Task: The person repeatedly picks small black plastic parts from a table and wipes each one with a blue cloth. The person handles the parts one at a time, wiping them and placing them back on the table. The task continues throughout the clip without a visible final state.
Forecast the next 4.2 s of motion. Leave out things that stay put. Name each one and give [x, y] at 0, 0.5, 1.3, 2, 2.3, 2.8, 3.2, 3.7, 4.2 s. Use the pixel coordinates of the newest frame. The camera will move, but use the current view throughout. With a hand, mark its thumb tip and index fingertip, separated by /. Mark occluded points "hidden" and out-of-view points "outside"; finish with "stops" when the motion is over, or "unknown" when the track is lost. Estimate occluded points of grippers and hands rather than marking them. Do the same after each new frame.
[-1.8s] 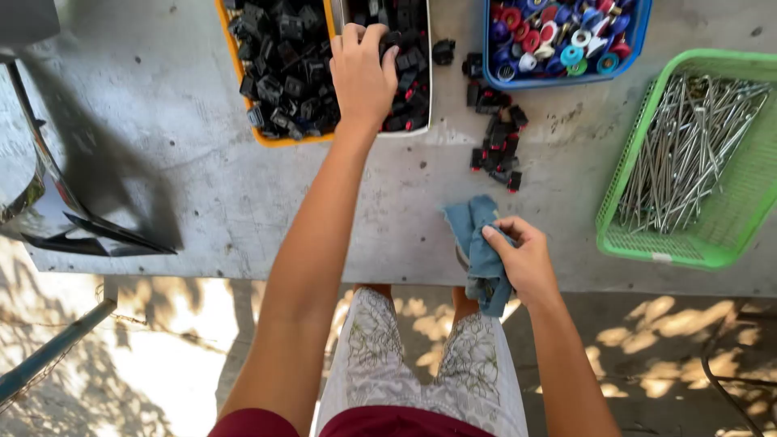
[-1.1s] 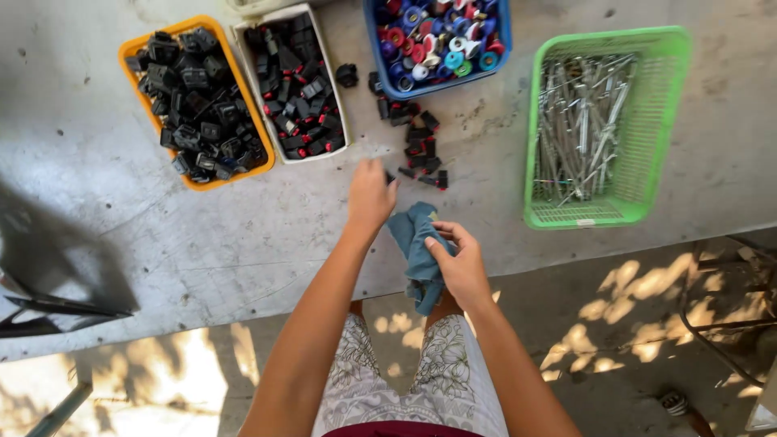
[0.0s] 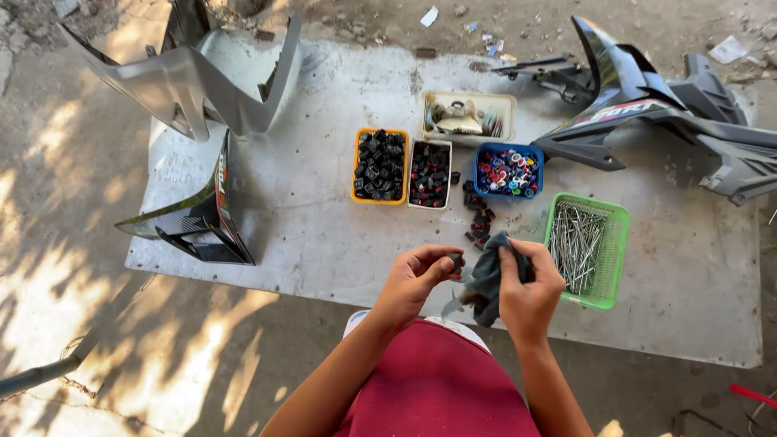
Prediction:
blue cloth: [488, 279] [463, 284] [495, 289] [490, 286] [491, 291] [476, 316] [455, 297] [454, 254] [446, 260]
small black plastic switch: [455, 261] [455, 256] [458, 266] [458, 279] [461, 280] [471, 270] [438, 229] [418, 205] hidden
left hand: [453, 260]/[459, 249] [455, 250]/[469, 244] [465, 285]/[470, 252] [459, 293]/[479, 233] [463, 297]/[478, 243] [474, 280]/[471, 262] [438, 240]/[436, 231] [425, 208]/[422, 206] [421, 157]/[415, 146]
right hand: [504, 250]/[505, 244] [467, 252]/[464, 247] [496, 264]/[494, 255] [490, 262]/[482, 254] [491, 265]/[484, 257] [483, 272]/[474, 269] [468, 260]/[460, 255] [463, 239]/[460, 234] [460, 251]/[460, 245]

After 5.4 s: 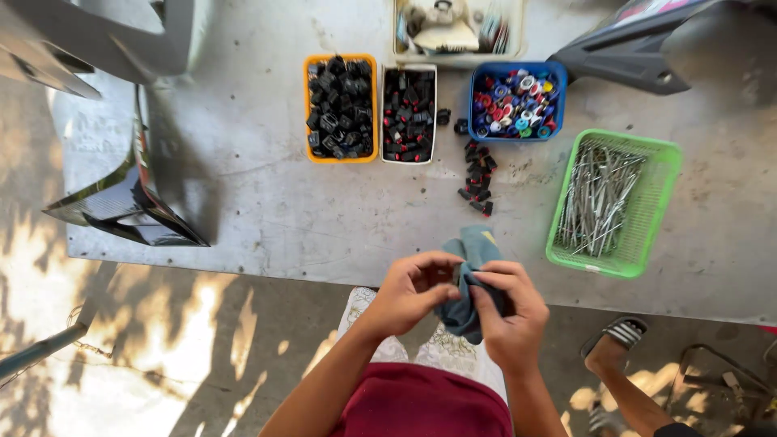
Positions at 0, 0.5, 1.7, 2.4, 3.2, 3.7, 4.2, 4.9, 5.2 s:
blue cloth: [467, 282] [504, 361] outside outside outside [504, 251] [436, 288] [439, 281] [450, 321]
small black plastic switch: [452, 276] [474, 313] [490, 367] [467, 369] [424, 265] [415, 241] [415, 241] [426, 272] [438, 291]
left hand: [454, 296]/[462, 266] [478, 354]/[484, 309] [504, 430]/[533, 379] [488, 426]/[490, 367] outside/[507, 406] [369, 220]/[366, 219] [352, 253]/[346, 247] [423, 276]/[433, 267] [434, 289]/[446, 281]
right hand: [473, 291]/[474, 279] [522, 320]/[518, 318] [575, 391]/[574, 400] [566, 396]/[569, 414] outside [538, 227]/[533, 223] [452, 262]/[452, 257] [441, 274]/[440, 259] [463, 297]/[454, 287]

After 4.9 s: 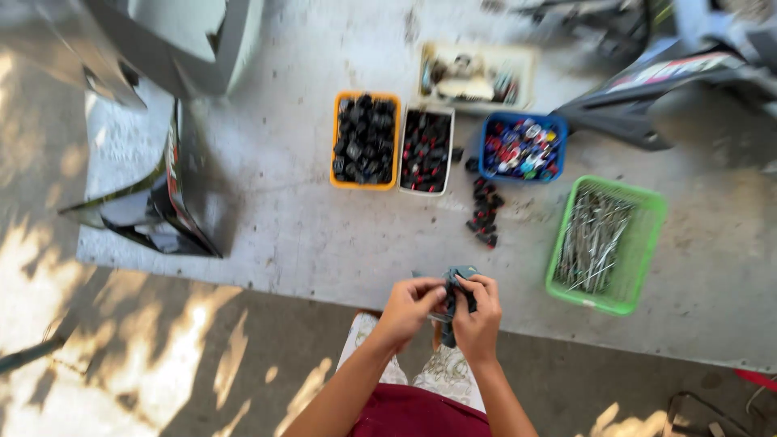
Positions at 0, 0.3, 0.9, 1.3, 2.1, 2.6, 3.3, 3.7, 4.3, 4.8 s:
blue cloth: [455, 300] [473, 332] [465, 317] [462, 305] [472, 267] [484, 271] [448, 353] [476, 429] outside outside
small black plastic switch: [442, 291] [457, 307] hidden hidden hidden hidden hidden hidden hidden hidden
small black plastic switch: hidden hidden hidden hidden hidden [451, 274] [431, 339] [454, 349] [430, 316] [462, 370]
left hand: [440, 295]/[449, 287] [456, 304]/[466, 299] [441, 250]/[445, 273] [426, 213]/[418, 219] [467, 221]/[471, 210] [462, 282]/[460, 284] [431, 336]/[437, 323] [452, 359]/[463, 337] [419, 297]/[446, 287] [443, 320]/[482, 358]
right hand: [458, 294]/[458, 280] [485, 312]/[478, 301] [458, 289]/[451, 283] [460, 287]/[457, 274] [480, 259]/[480, 252] [483, 279]/[487, 269] [455, 364]/[454, 348] [502, 403]/[501, 378] outside/[508, 433] outside

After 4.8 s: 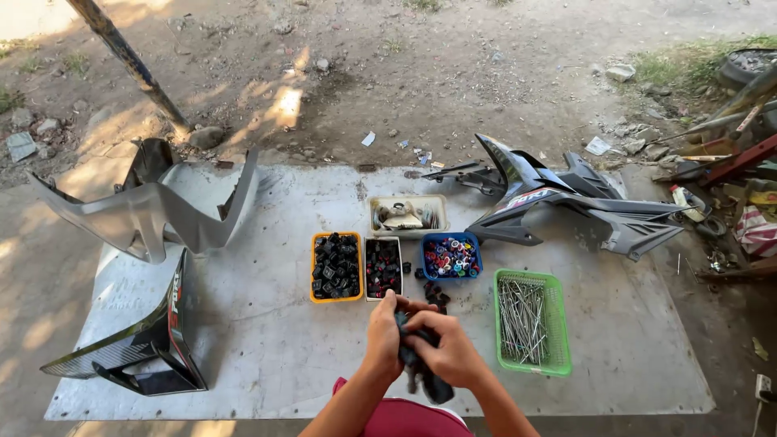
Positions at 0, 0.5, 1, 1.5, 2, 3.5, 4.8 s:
blue cloth: [420, 358] [414, 344] [419, 351] [411, 347] [420, 323] [418, 342] [437, 337]
left hand: [387, 294]/[407, 308] [373, 292]/[402, 300] [408, 294]/[439, 313] [414, 338]/[412, 333] [406, 332]/[402, 331] [418, 305]/[422, 295] [399, 327]/[406, 318]
right hand: [412, 343]/[406, 337] [419, 325]/[414, 318] [413, 324]/[413, 318] [409, 333]/[404, 318] [421, 307]/[419, 300] [425, 342]/[426, 338] [444, 336]/[446, 322]

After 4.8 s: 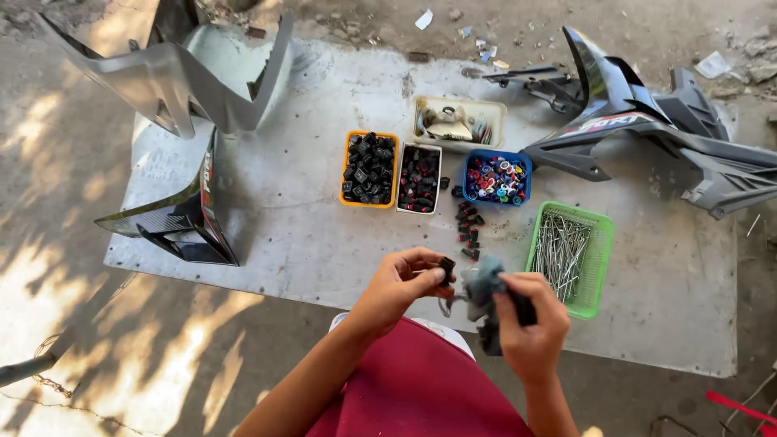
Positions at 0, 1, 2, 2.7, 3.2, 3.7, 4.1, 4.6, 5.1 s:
blue cloth: [486, 297] [488, 298] [479, 280] [444, 282] [450, 280] [445, 284] [447, 268] [449, 262] [463, 245]
small black plastic switch: [446, 269] [453, 265] [441, 267] [426, 274] [425, 266] [397, 235] [403, 157] hidden hidden
left hand: [438, 277]/[449, 265] [450, 265]/[455, 258] [442, 272]/[447, 261] [439, 271]/[438, 266] [429, 265]/[421, 267] [401, 240]/[393, 240] [407, 160]/[400, 159] [460, 200]/[451, 194] [455, 225]/[446, 217]
right hand: [494, 296]/[501, 282] [489, 280]/[496, 275] [492, 259]/[482, 249] [454, 280]/[442, 268] [463, 262]/[454, 255] [452, 269]/[451, 262] [461, 267]/[460, 263] [464, 256]/[470, 248] [471, 240]/[475, 231]

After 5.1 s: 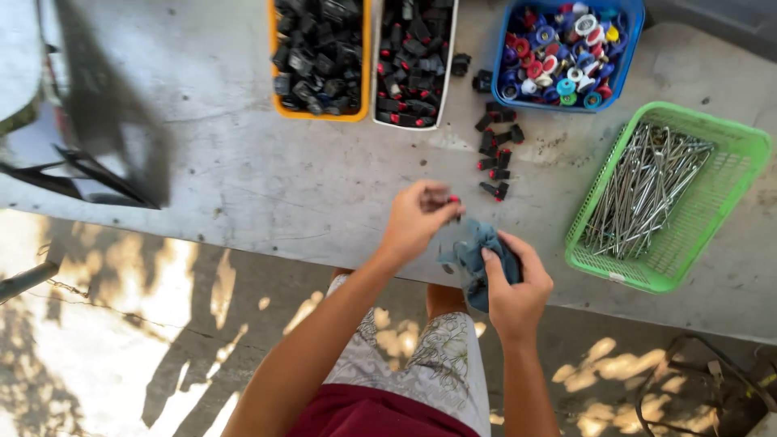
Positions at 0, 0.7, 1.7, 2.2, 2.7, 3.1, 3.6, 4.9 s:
blue cloth: [475, 257] outside hidden hidden outside [438, 418] [450, 301] outside
small black plastic switch: [442, 202] outside hidden hidden outside [366, 241] hidden hidden
left hand: [465, 211]/[453, 189] outside unknown
right hand: [489, 251]/[500, 235] outside unknown

